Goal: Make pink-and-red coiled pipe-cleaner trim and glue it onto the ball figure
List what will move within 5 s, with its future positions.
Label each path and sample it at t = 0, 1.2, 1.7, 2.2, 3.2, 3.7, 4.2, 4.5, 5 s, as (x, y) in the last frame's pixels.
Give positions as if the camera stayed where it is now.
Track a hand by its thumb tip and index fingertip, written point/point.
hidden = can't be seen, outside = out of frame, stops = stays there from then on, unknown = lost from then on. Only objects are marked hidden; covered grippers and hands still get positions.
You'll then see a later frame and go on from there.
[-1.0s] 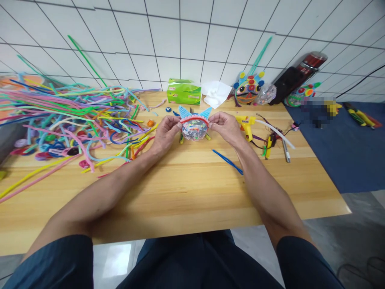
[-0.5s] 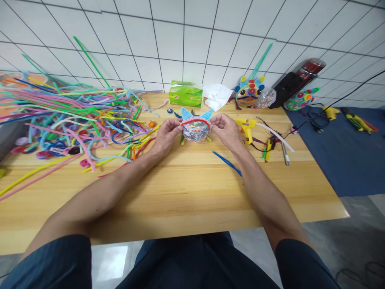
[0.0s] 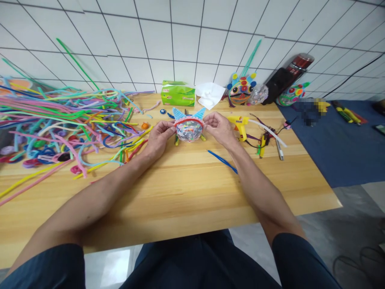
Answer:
pink-and-red pipe-cleaner trim: (189, 119) (187, 121) (187, 123) (184, 125) (184, 126) (183, 128) (186, 126) stops
shiny ball figure with blue ears: (189, 129) (189, 131) (188, 132) stops
left hand: (177, 128)/(173, 128) (183, 123)/(178, 119) (185, 124)/(180, 123) (190, 128)/(185, 123) (187, 129)/(184, 125) (188, 130)/(185, 126) (187, 128)/(184, 125) (187, 128)/(183, 125) (184, 127)/(183, 125)
right hand: (202, 126)/(204, 122) (201, 125)/(203, 127) (201, 128)/(203, 127) (196, 125)/(193, 127) (194, 127)/(191, 129) (194, 127)/(192, 130) (202, 126)/(199, 127) stops

